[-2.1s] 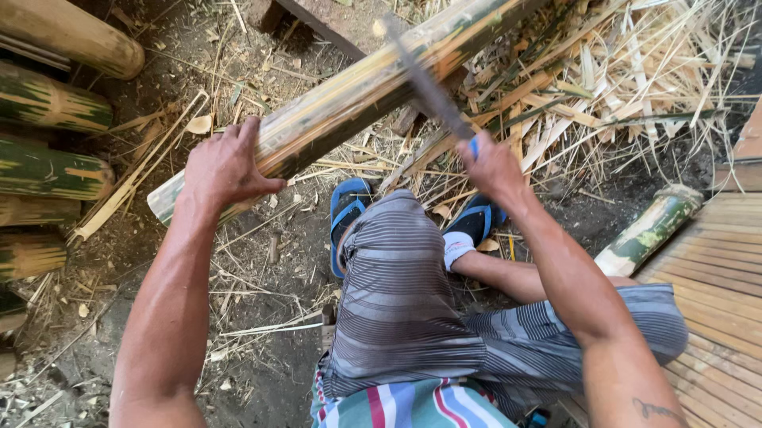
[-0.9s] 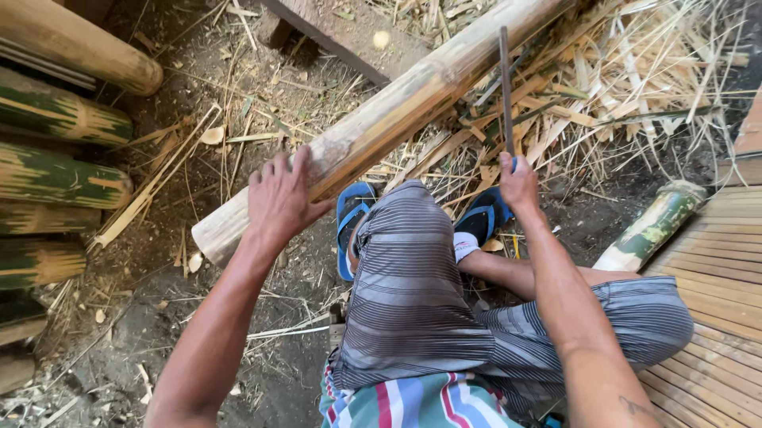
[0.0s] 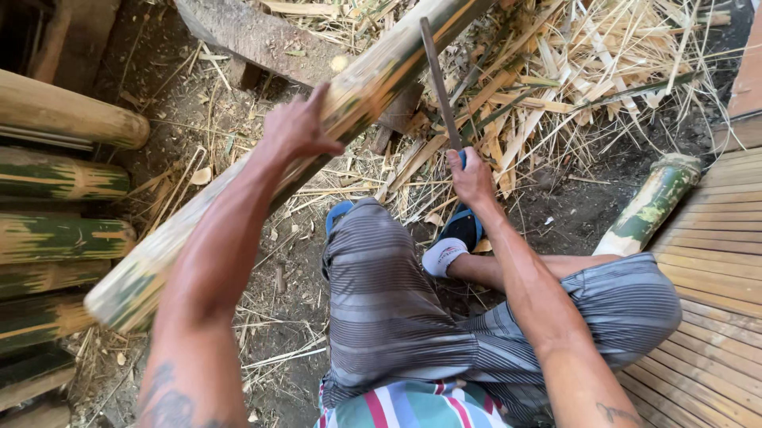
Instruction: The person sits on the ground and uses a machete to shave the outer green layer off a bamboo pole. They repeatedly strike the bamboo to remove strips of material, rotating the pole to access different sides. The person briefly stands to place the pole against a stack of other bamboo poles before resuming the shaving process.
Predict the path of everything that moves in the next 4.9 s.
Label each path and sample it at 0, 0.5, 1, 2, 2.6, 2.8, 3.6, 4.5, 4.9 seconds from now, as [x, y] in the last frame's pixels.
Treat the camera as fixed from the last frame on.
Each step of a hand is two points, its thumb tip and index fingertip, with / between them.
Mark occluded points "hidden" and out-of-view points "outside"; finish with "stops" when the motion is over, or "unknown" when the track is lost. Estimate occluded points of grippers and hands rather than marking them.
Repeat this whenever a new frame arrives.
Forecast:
long partly shaved bamboo pole: [304, 157] [324, 177] [324, 175] [309, 208] [307, 207] [303, 207] [298, 206] stops
machete with blue handle: [445, 107] [404, 121] [397, 126] [358, 151] [389, 109] [363, 175] [369, 135] [377, 109] [424, 53]
left hand: [339, 157]/[323, 83] [289, 258]/[273, 208] [334, 219]/[298, 171] [325, 242]/[273, 211] [322, 242]/[274, 214] [320, 239]/[270, 212] [312, 238]/[266, 209] [306, 236]/[264, 205] [306, 237]/[264, 211]
right hand: [449, 152]/[458, 167] [419, 172]/[438, 162] [419, 180]/[436, 167] [395, 181]/[416, 169] [423, 142]/[449, 142] [408, 191]/[432, 173] [411, 167]/[433, 161] [407, 140]/[434, 138] [434, 88]/[458, 98]

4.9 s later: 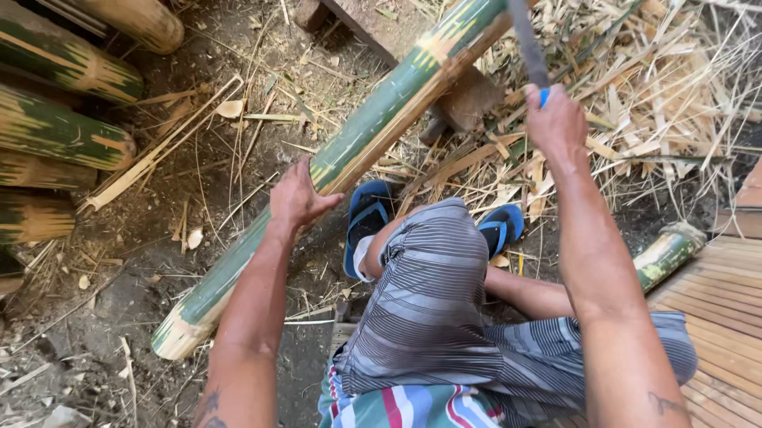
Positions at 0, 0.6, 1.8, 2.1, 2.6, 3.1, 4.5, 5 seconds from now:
long partly shaved bamboo pole: [338, 162] [335, 164] [355, 174] [360, 175] [360, 173] [365, 175] [355, 162] [351, 173]
machete with blue handle: [531, 50] [430, 140] [445, 142] [524, 72] [465, 111] [494, 92] [461, 78] [463, 84]
left hand: [342, 200]/[303, 160] [335, 199]/[302, 160] [357, 215]/[323, 165] [362, 220]/[327, 168] [360, 217]/[327, 166] [365, 218]/[334, 168] [347, 210]/[321, 157] [358, 207]/[320, 159]
right hand: [530, 89]/[545, 107] [472, 155]/[495, 157] [481, 173]/[507, 167] [536, 118]/[549, 137] [488, 158]/[515, 161] [514, 132]/[540, 136] [425, 123]/[442, 117] [478, 133]/[506, 128]

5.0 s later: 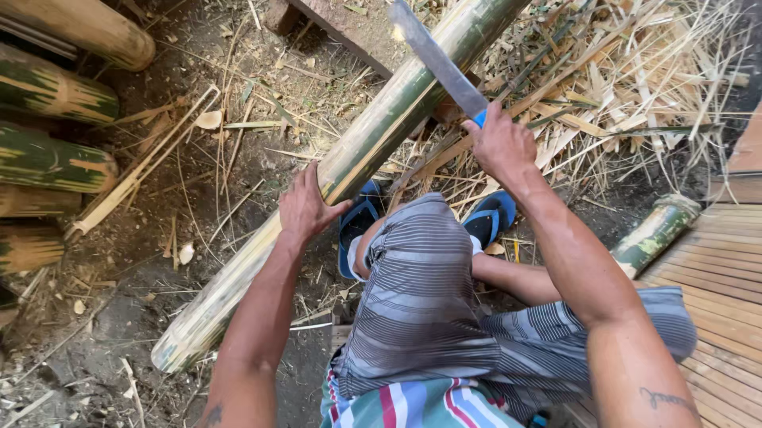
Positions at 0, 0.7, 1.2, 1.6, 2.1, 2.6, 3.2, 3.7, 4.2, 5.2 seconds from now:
long partly shaved bamboo pole: [342, 171] [338, 170] [335, 168] [335, 166] [334, 165] [335, 164] [340, 160] [352, 157] [354, 166] [350, 170]
machete with blue handle: [448, 74] [426, 135] [398, 155] [413, 143] [400, 149] [462, 89] [514, 57] [503, 64] [469, 99] [476, 102]
left hand: [351, 205]/[309, 160] [351, 204]/[311, 162] [345, 197]/[309, 157] [343, 200]/[307, 158] [339, 194]/[308, 154] [339, 194]/[307, 153] [337, 193]/[310, 150] [343, 204]/[315, 154] [353, 209]/[321, 163] [356, 211]/[319, 161]
right hand: [467, 123]/[494, 116] [461, 163]/[485, 152] [440, 183]/[466, 169] [453, 170]/[480, 160] [443, 179]/[467, 172] [485, 134]/[507, 137] [515, 111]/[524, 127] [514, 119]/[533, 129] [493, 146]/[514, 149] [505, 146]/[532, 151]

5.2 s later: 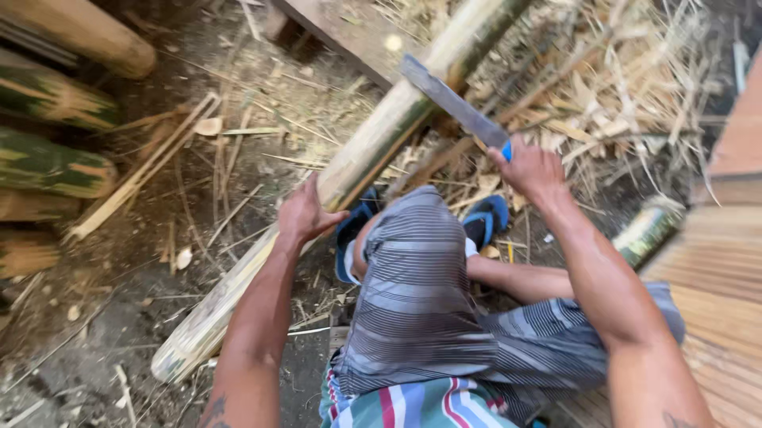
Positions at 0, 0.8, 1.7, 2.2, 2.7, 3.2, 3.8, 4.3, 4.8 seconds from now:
long partly shaved bamboo pole: [342, 178] [349, 171] [334, 150] [330, 169] [331, 165] [328, 166] [331, 161] [325, 166] [324, 168]
machete with blue handle: [462, 112] [502, 77] [433, 52] [448, 82] [407, 140] [391, 152] [434, 102] [479, 55] [433, 115]
left hand: [348, 218]/[312, 170] [352, 214]/[313, 168] [331, 204]/[296, 148] [335, 208]/[298, 160] [335, 208]/[298, 161] [331, 205]/[300, 158] stops
right hand: [490, 153]/[516, 158] [509, 128]/[532, 145] [395, 108]/[410, 117] [473, 130]/[494, 136] [452, 153]/[473, 154] [429, 175]/[454, 164] [463, 143]/[486, 146] [485, 105]/[505, 119] [465, 144]/[488, 145]

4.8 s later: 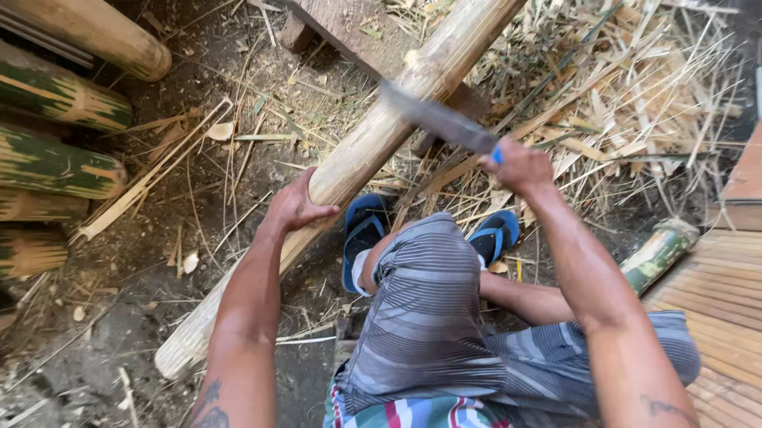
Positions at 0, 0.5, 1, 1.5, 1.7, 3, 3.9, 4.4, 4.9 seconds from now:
long partly shaved bamboo pole: [338, 176] [339, 175] [351, 179] [353, 182] [353, 181] [354, 188] [360, 187] [364, 194] [369, 195]
machete with blue handle: [448, 124] [509, 83] [436, 118] [433, 157] [501, 74] [478, 100] [467, 112] [475, 109] [480, 116]
left hand: [338, 214]/[312, 163] [336, 215]/[309, 166] [348, 224]/[323, 178] [348, 225]/[323, 180] [350, 224]/[323, 177] [358, 225]/[322, 179] [361, 227]/[325, 186] [363, 239]/[329, 200] [368, 235]/[335, 186]
right hand: [480, 153]/[503, 154] [506, 136]/[526, 139] [463, 166]/[479, 164] [481, 165]/[501, 161] [510, 120]/[524, 133] [492, 162]/[520, 155] [492, 155]/[519, 158] [502, 149]/[525, 158] [502, 162]/[529, 159]

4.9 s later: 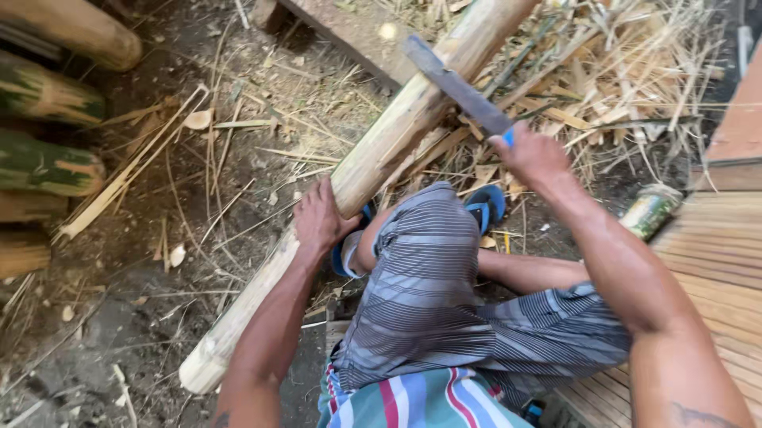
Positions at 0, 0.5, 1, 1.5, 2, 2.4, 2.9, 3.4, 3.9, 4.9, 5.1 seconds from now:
long partly shaved bamboo pole: [357, 181] [361, 179] [365, 185] [347, 183] [346, 181] [346, 182] [348, 179] [351, 172] [351, 181] [296, 225] [301, 227]
machete with blue handle: [467, 95] [453, 97] [516, 57] [432, 113] [500, 68] [423, 147] [635, 24] [545, 81] [542, 85] [462, 99] [416, 167]
left hand: [358, 221]/[322, 173] [361, 223]/[325, 179] [365, 227]/[333, 176] [329, 243]/[297, 191] [327, 243]/[297, 195] [318, 246]/[290, 198] [314, 249]/[285, 203] [337, 233]/[301, 181] [364, 208]/[340, 146] [350, 214]/[314, 165] [350, 215]/[315, 167]
right hand: [490, 141]/[517, 137] [481, 132]/[510, 132] [522, 94]/[544, 111] [461, 143]/[484, 142] [514, 116]/[538, 115] [478, 145]/[496, 142] [619, 45]/[619, 68] [512, 128]/[531, 128] [509, 133]/[529, 135] [477, 149]/[498, 151] [465, 167]/[488, 161]

